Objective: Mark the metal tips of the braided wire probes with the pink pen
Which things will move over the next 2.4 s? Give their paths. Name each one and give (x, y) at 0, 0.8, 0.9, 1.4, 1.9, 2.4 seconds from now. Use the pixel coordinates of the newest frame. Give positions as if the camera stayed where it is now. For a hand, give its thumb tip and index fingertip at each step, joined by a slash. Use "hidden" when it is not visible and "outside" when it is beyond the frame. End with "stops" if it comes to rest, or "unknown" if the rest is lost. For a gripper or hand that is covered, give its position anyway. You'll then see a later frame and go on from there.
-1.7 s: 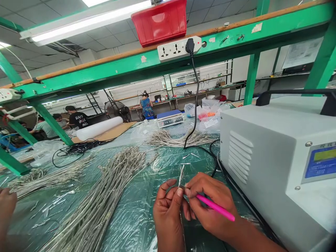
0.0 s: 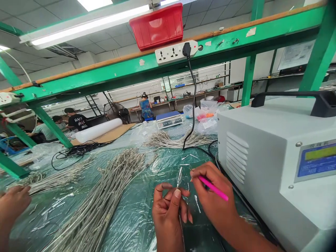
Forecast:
pink pen: (213, 188) (204, 179) (202, 180) (201, 190) (208, 183) (204, 184)
braided wire probe: (180, 210) (179, 211) (180, 213) (175, 209) (176, 208) (178, 201)
left hand: (179, 188)/(171, 188) (178, 189)/(179, 181) (180, 189)/(182, 182) (170, 188)/(169, 181) (172, 187)/(169, 181) (183, 189)/(167, 191)
right hand: (197, 174)/(194, 179) (190, 171)/(182, 166) (187, 176)/(181, 165) (180, 181)/(183, 195) (190, 171)/(188, 173) (187, 175)/(184, 172)

